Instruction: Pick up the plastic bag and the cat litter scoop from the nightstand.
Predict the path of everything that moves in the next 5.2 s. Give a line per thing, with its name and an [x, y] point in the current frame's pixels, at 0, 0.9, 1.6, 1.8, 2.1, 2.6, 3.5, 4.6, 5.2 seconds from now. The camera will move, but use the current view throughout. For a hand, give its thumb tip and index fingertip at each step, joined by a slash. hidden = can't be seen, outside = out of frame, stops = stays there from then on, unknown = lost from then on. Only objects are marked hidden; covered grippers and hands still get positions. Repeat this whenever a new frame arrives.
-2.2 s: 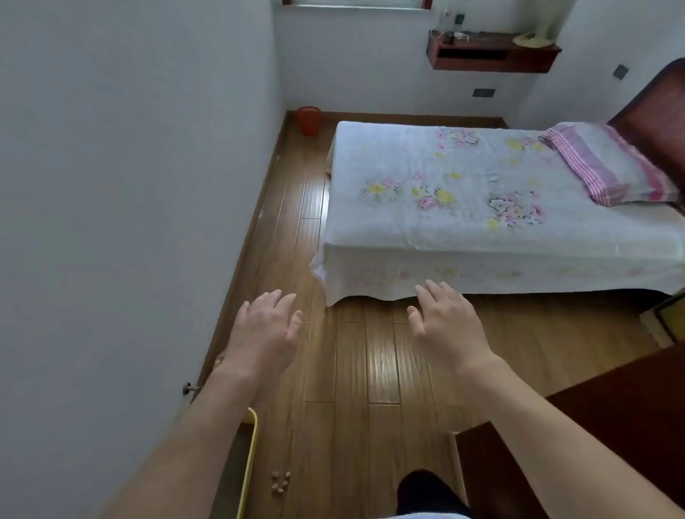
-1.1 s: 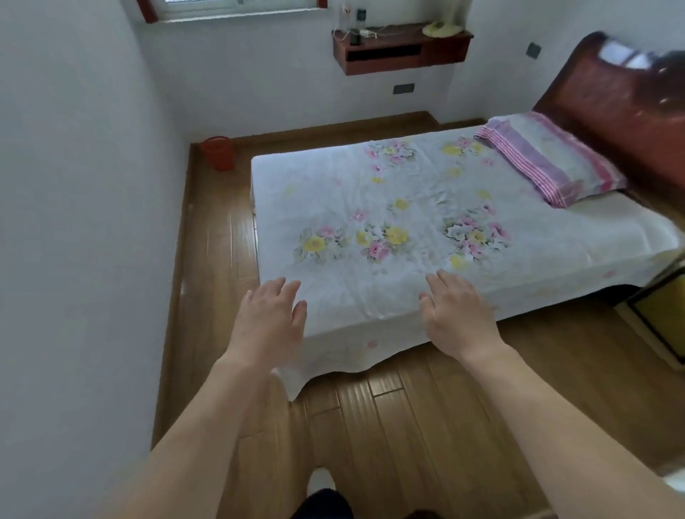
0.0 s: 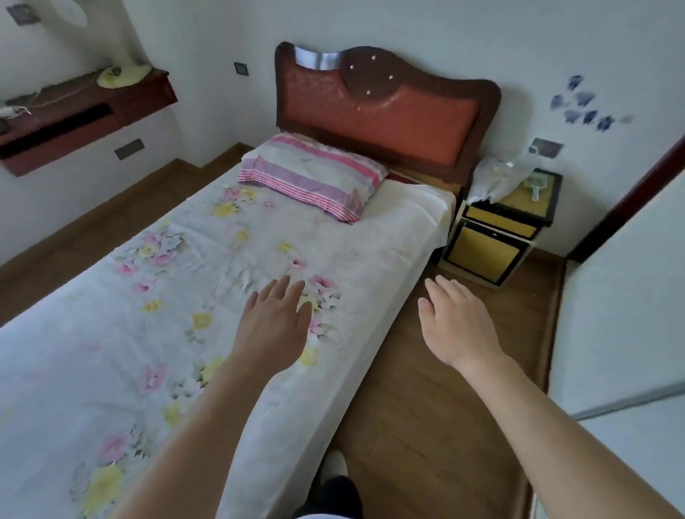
clear plastic bag with yellow smiley print: [499, 180] [499, 180] [499, 180] [499, 180] [499, 180] [499, 180] [503, 175] [525, 129] [497, 106]
light blue slotted litter scoop: [536, 184] [536, 184] [536, 184] [536, 184] [536, 184] [536, 184] [536, 181] [560, 134] [537, 107]
left hand: [306, 300]/[301, 279] [462, 163]/[459, 157] [497, 119]/[497, 120] [508, 118]/[506, 121] [516, 127]/[511, 131] [505, 164]/[496, 161] [495, 177]/[495, 172] [519, 131]/[517, 124] [494, 112]/[487, 103]
right hand: [423, 297]/[428, 280] [541, 187]/[546, 185] [556, 139]/[560, 141] [562, 135]/[564, 140] [561, 142]/[561, 147] [534, 178]/[537, 182] [529, 190]/[532, 193] [563, 141]/[564, 145] [550, 115]/[553, 119]

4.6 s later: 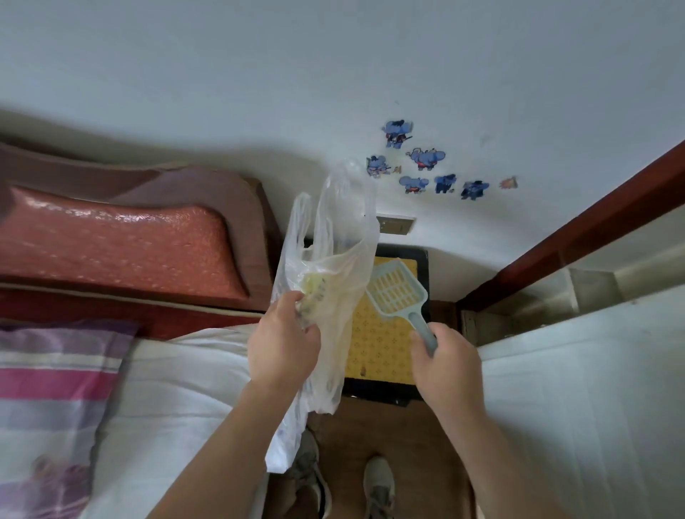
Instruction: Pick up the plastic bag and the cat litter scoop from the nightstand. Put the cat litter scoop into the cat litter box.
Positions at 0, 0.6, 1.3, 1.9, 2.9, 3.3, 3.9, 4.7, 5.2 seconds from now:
clear plastic bag with yellow smiley print: [323, 300] [174, 411] hidden hidden hidden hidden hidden hidden outside
light blue slotted litter scoop: [401, 297] [310, 348] hidden hidden hidden hidden hidden hidden outside
left hand: [308, 323]/[302, 294] [157, 472]/[123, 430] unknown
right hand: [412, 332]/[416, 348] [349, 402]/[361, 417] unknown

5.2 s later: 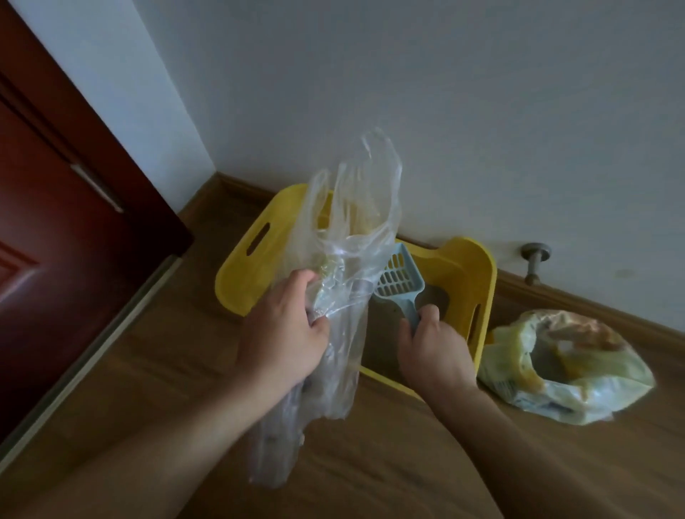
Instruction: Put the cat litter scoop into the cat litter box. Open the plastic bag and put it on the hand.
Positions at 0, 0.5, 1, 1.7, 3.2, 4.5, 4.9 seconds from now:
clear plastic bag with yellow smiley print: [334, 294] [355, 292] [354, 294] [249, 324] [268, 482] [312, 446] [312, 419]
light blue slotted litter scoop: [398, 280] [404, 293] [386, 312] stops
left hand: [326, 314]/[316, 270] [344, 305]/[339, 274] [342, 305]/[337, 274] [260, 333]/[232, 279] [213, 464]/[215, 480] [239, 383]/[253, 394] [235, 373]/[253, 346]
right hand: [405, 316]/[413, 320] [404, 313]/[415, 311] [399, 300]/[414, 295] [246, 265]/[260, 255] [272, 452]/[246, 394] [306, 368]/[275, 370] [308, 367]/[274, 351]

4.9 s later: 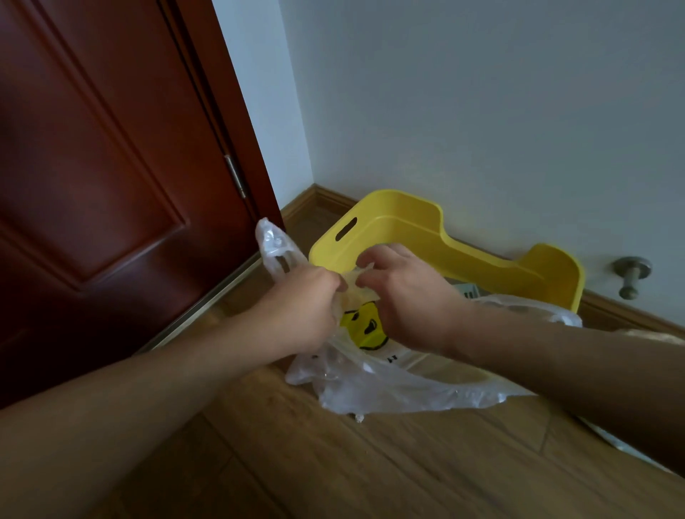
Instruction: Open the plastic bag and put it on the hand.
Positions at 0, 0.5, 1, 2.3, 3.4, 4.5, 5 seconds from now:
clear plastic bag with yellow smiley print: [391, 358] [343, 357] [324, 371] [327, 377] [340, 388] [336, 374] [343, 380]
left hand: [330, 303]/[346, 288] [303, 340]/[293, 278] [278, 415]/[283, 319] [296, 364]/[320, 330] [288, 390]/[307, 348] [289, 392]/[308, 326] [282, 372]/[323, 326]
right hand: [394, 307]/[365, 292] [353, 402]/[336, 306] [349, 419]/[336, 309] [331, 402]/[324, 363] [376, 409]/[345, 339] [368, 401]/[366, 343] [363, 375]/[359, 334]

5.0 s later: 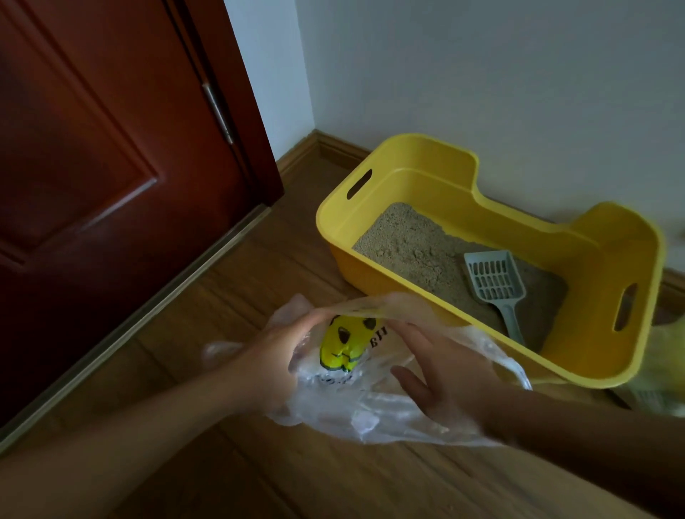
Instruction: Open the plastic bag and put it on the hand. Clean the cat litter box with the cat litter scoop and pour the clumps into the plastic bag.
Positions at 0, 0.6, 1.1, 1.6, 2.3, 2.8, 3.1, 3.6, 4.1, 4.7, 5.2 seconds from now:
clear plastic bag with yellow smiley print: [366, 372] [386, 398] [374, 393] [369, 382] [366, 385] [376, 392] [388, 400] [404, 411] [430, 399] [438, 386] [431, 375]
left hand: [289, 361]/[341, 308] [290, 377]/[351, 330] [312, 392]/[320, 334] [326, 358]/[305, 359] [290, 369]/[319, 328] [308, 360]/[322, 323] [311, 365]/[342, 342] [333, 374]/[363, 319] [368, 345]/[389, 300] [394, 319]/[409, 276] [396, 314]/[410, 270]
right hand: [391, 366]/[383, 315] [416, 376]/[420, 383] [439, 373]/[422, 369] [392, 402]/[379, 346] [404, 447]/[380, 334] [430, 462]/[404, 334] [421, 460]/[411, 326] [437, 485]/[416, 324] [469, 333]/[482, 246] [492, 306]/[516, 303] [505, 319]/[511, 304]

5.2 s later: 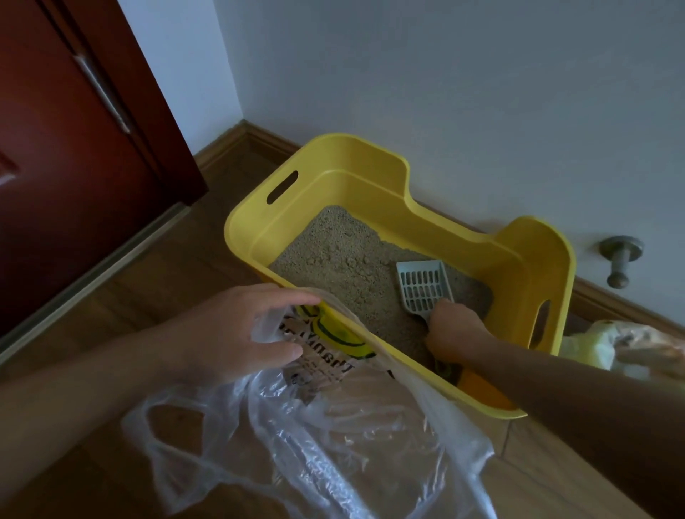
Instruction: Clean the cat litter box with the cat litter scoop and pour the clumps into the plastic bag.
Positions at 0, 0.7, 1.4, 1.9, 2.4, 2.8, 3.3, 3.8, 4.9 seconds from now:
clear plastic bag with yellow smiley print: [337, 417] [342, 412] [336, 421] [321, 406] [305, 381] [299, 372] [297, 372] [295, 370] [301, 375]
light blue slotted litter scoop: [426, 293] [398, 271] [431, 323] [402, 307] [343, 279] [323, 265] [322, 264] [321, 262] [308, 261]
left hand: [301, 347]/[322, 292] [309, 330]/[326, 284] [308, 342]/[327, 284] [302, 336]/[325, 281] [291, 332]/[318, 278] stops
right hand: [432, 332]/[439, 316] [437, 315]/[425, 305] [470, 322]/[472, 327] [442, 309]/[439, 319] [378, 294]/[372, 296] [359, 279]/[354, 283] [357, 278]/[358, 282] [355, 277]/[348, 270] [344, 284]/[339, 280]

